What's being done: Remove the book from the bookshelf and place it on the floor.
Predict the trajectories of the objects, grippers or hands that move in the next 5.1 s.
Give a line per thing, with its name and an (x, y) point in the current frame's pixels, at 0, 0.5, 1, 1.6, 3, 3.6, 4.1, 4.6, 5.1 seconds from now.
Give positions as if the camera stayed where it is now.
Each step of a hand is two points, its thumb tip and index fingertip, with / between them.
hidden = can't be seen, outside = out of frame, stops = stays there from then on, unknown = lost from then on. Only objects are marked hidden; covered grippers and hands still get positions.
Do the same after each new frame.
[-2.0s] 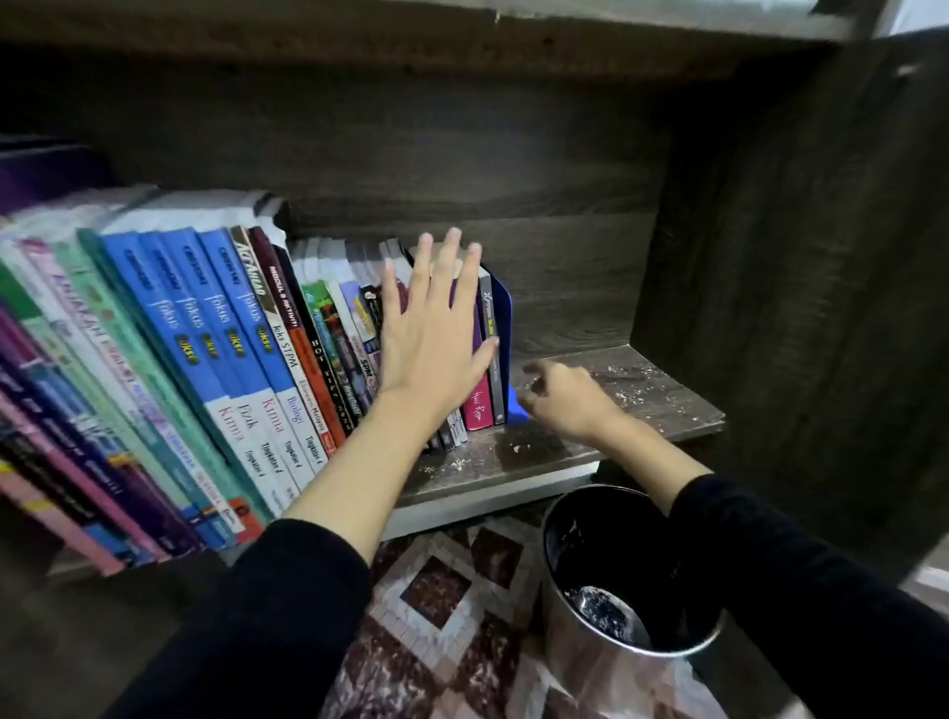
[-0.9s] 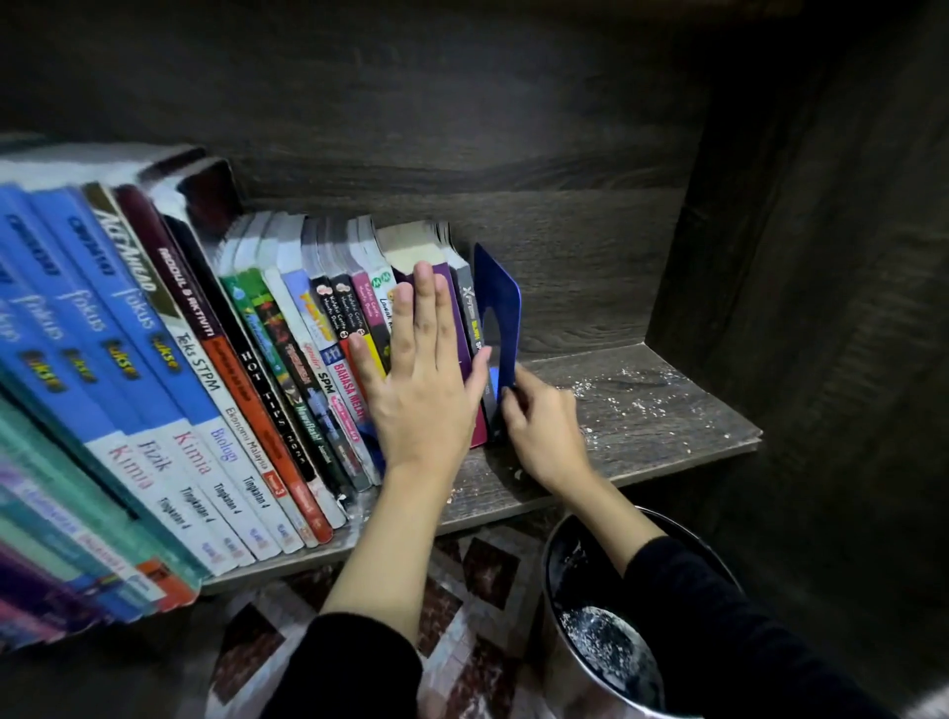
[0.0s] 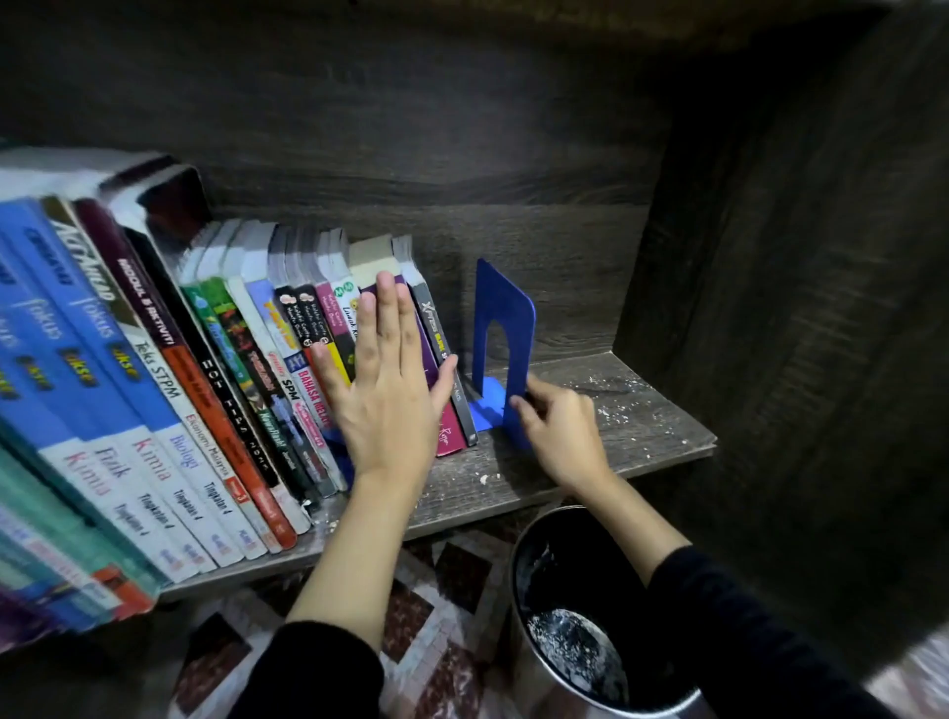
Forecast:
blue metal bookend: (503, 350) (500, 351) (512, 352) (535, 354) (875, 611) outside outside outside outside
left hand: (458, 348)/(391, 281) (470, 360)/(390, 308) (468, 359)/(388, 308) (462, 358)/(385, 309) (575, 613)/(532, 590) outside outside outside outside
right hand: (516, 395)/(505, 370) (510, 292)/(506, 276) (538, 288)/(534, 282) (560, 283)/(553, 287) (941, 473)/(900, 444) outside outside outside outside

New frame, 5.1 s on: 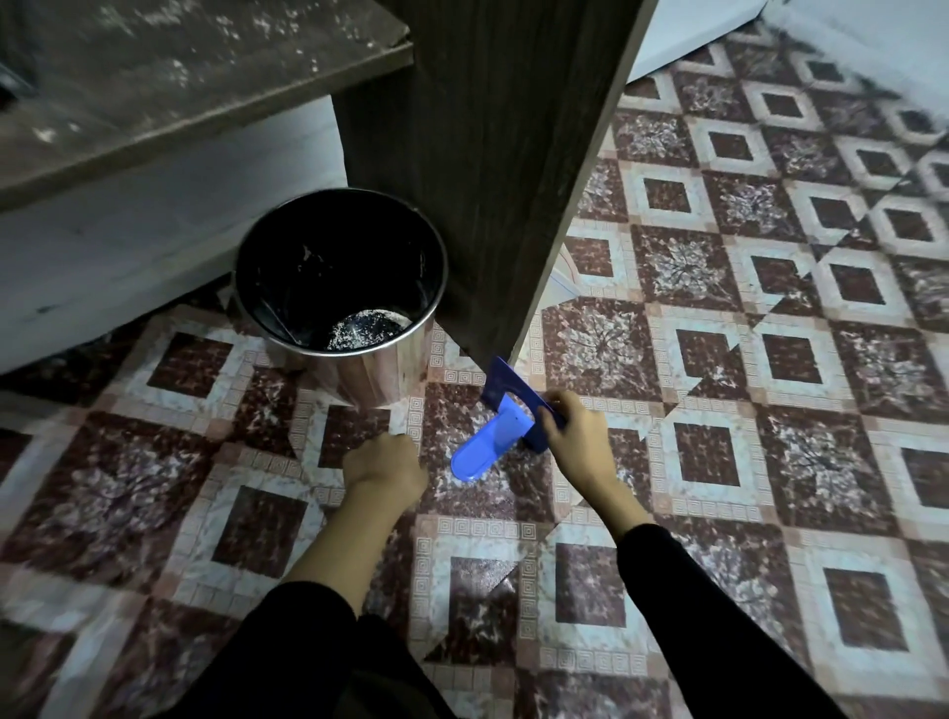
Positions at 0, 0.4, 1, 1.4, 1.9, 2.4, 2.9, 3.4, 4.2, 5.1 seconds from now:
blue metal bookend: (513, 414) (513, 392) stops
purple novel and gray Ekonomi Asas book: (12, 67) (12, 67) (12, 67) (12, 67) (12, 67) outside outside outside outside (20, 474)
left hand: (418, 456)/(402, 452) (419, 416)/(395, 415) (81, 279)/(60, 259) outside unknown
right hand: (545, 407)/(543, 399) (525, 385)/(541, 388) (268, 248)/(284, 236) outside outside outside outside outside unknown

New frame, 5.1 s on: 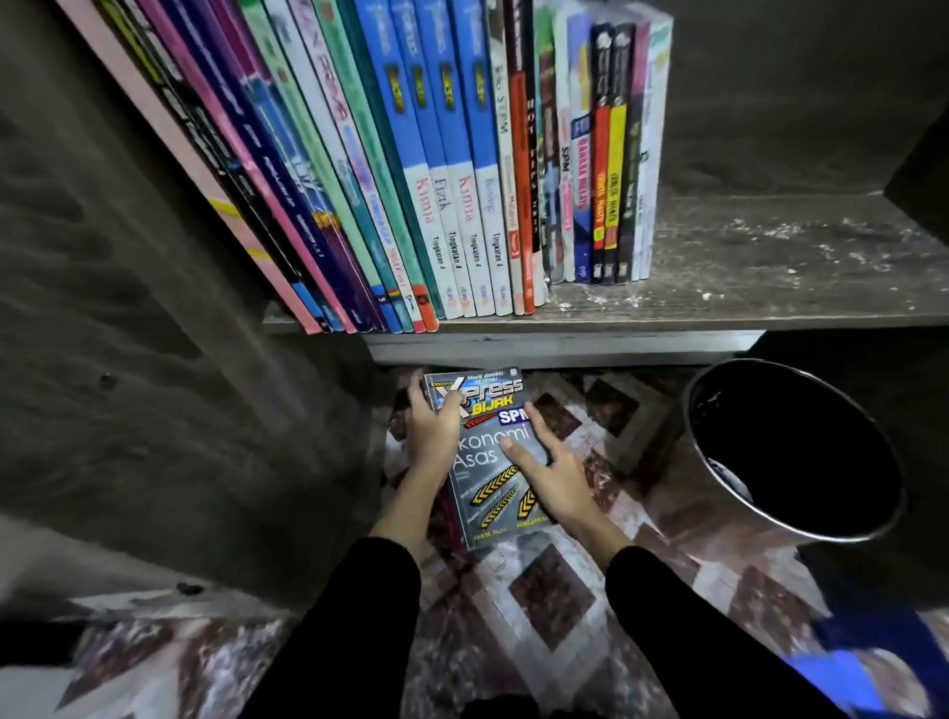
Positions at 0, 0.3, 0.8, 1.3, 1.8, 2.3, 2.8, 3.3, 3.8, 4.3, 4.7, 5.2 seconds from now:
purple novel and gray Ekonomi Asas book: (489, 457) (466, 453) (439, 445) stops
bunch of comics with pastel cartoon cover: (645, 148) (645, 148) (645, 148) (645, 148) (645, 148) (645, 148) (645, 148) (685, 123) (796, 101) (719, 155) (703, 151) (901, 64)
left hand: (462, 389)/(424, 368) (448, 423)/(413, 402) (426, 448)/(405, 419) (447, 473)/(448, 462) (507, 466)/(498, 459) (624, 243)/(634, 220) (665, 92)/outside (679, 113)/outside (821, 121)/outside (733, 171)/(769, 18) (711, 168)/outside (827, 27)/outside
right hand: (501, 442)/(522, 403) (472, 435)/(493, 415) (446, 440)/(469, 413) (494, 463)/(495, 456) (574, 473)/(579, 458) (654, 310)/(655, 306) (612, 212)/(653, 157) (631, 220)/(661, 153) (682, 250)/(713, 182) (657, 136)/(640, 113) (661, 106)/(643, 92) outside

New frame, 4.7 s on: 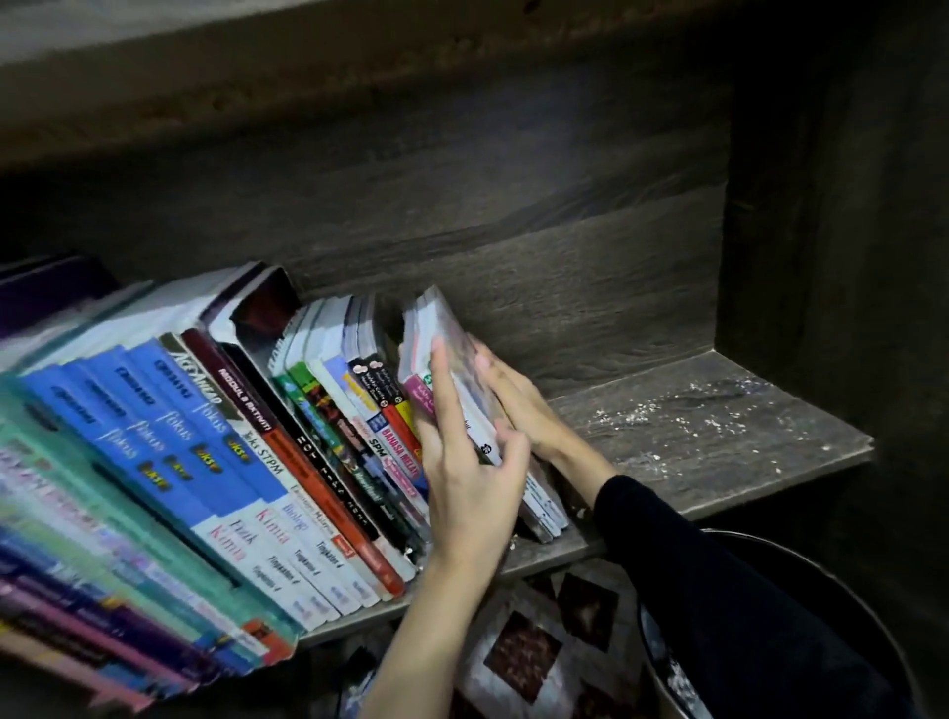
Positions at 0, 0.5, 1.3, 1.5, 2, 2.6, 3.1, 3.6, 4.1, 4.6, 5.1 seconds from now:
bunch of comics with pastel cartoon cover: (482, 422) (500, 428) outside outside outside outside outside stops
bunch of books with yellow Cerita Hantu cover: (390, 422) (390, 422) (390, 422) (390, 422) (390, 422) (390, 422) (390, 422) (390, 422) (390, 422) (390, 422) (410, 424)
left hand: (504, 425)/(434, 331) (460, 384)/(317, 242) outside/(432, 703) outside/(414, 707) (383, 713)/(359, 670) (354, 695)/(338, 662) outside outside (371, 465)/(369, 393) (357, 385)/(315, 338) (360, 382)/(312, 340)
right hand: (469, 361)/(463, 345) (519, 317)/(539, 238) outside/(598, 667) outside/(556, 689) (447, 714)/(469, 670) (415, 716)/(428, 667) outside (501, 718)/(525, 705) (484, 551)/(489, 546) (381, 457)/(417, 383) (417, 475)/(446, 396)

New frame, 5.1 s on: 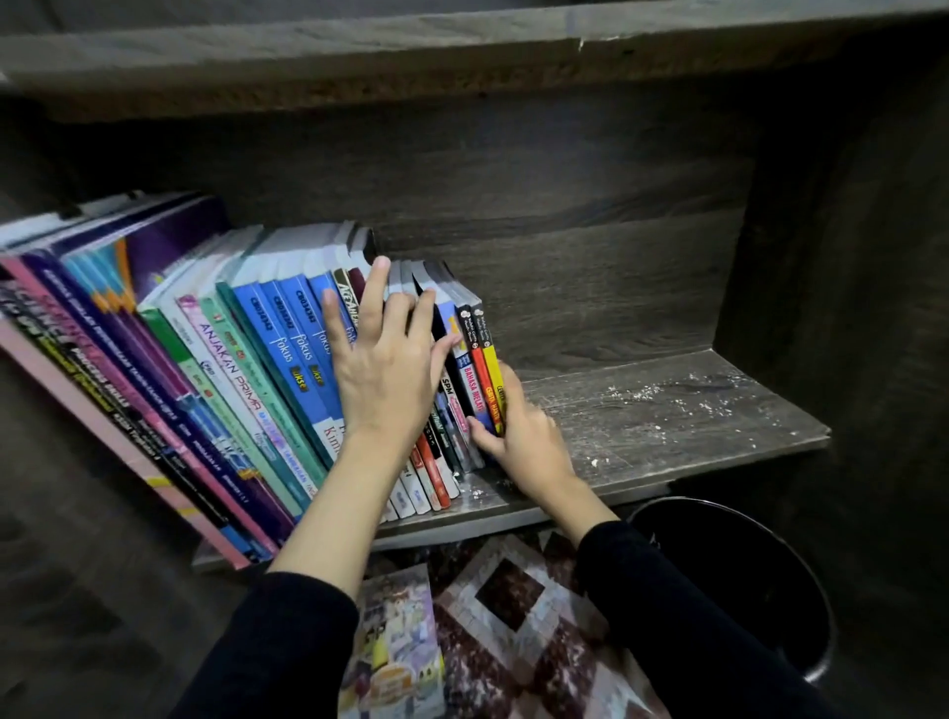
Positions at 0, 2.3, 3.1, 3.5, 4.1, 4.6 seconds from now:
bunch of books with yellow Cerita Hantu cover: (477, 371) (554, 377) (538, 685) (521, 678) (496, 630) (496, 639)
left hand: (441, 332)/(408, 292) (530, 334)/(458, 262) (476, 641)/(433, 571) (481, 635)/(443, 575) (480, 626)/(433, 563) (493, 660)/(488, 643)
right hand: (469, 416)/(498, 355) (566, 309)/(577, 262) (557, 625)/(575, 562) (538, 636)/(553, 591) (516, 614)/(522, 575) (532, 649)/(532, 643)

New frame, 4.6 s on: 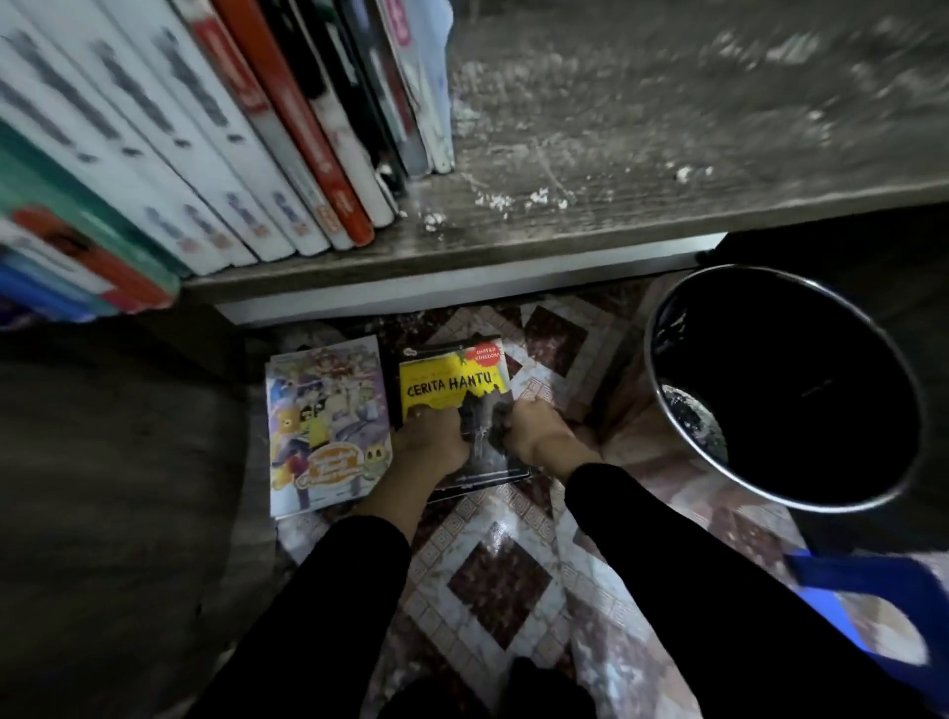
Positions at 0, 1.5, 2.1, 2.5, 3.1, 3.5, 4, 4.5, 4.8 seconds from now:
bunch of thin books with exposed white page: (415, 89) (415, 89) outside outside outside outside outside hidden (562, 599)
right hand: (503, 433)/(503, 425) outside outside outside (555, 104)/outside outside outside unknown

